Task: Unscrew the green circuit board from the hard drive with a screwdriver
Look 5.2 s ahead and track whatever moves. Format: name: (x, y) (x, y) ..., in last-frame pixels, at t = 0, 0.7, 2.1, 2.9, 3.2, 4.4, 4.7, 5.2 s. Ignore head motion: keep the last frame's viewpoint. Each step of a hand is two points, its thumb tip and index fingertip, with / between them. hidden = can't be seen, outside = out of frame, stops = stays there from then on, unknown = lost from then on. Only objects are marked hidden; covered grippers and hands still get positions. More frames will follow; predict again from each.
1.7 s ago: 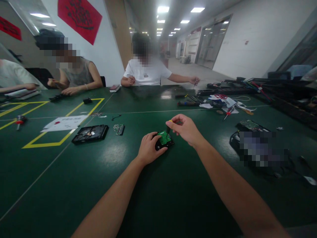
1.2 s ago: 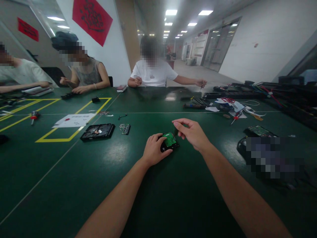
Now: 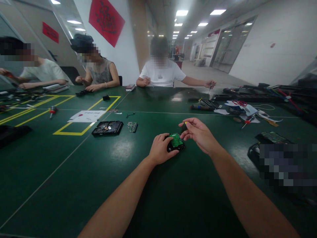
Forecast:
right hand: (185, 122)/(184, 122) (182, 126)/(187, 124) (186, 124)/(183, 122) (185, 124)/(187, 126) (186, 126)/(184, 124) stops

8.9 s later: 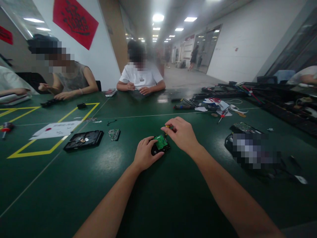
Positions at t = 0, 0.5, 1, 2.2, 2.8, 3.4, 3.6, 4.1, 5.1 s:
right hand: (164, 127)/(166, 127) (163, 128)/(162, 127) (166, 127)/(163, 125) (163, 129)/(164, 126) (163, 128)/(163, 126) (163, 129)/(165, 126) (163, 132)/(158, 128) (162, 132)/(159, 130) (166, 127)/(165, 126)

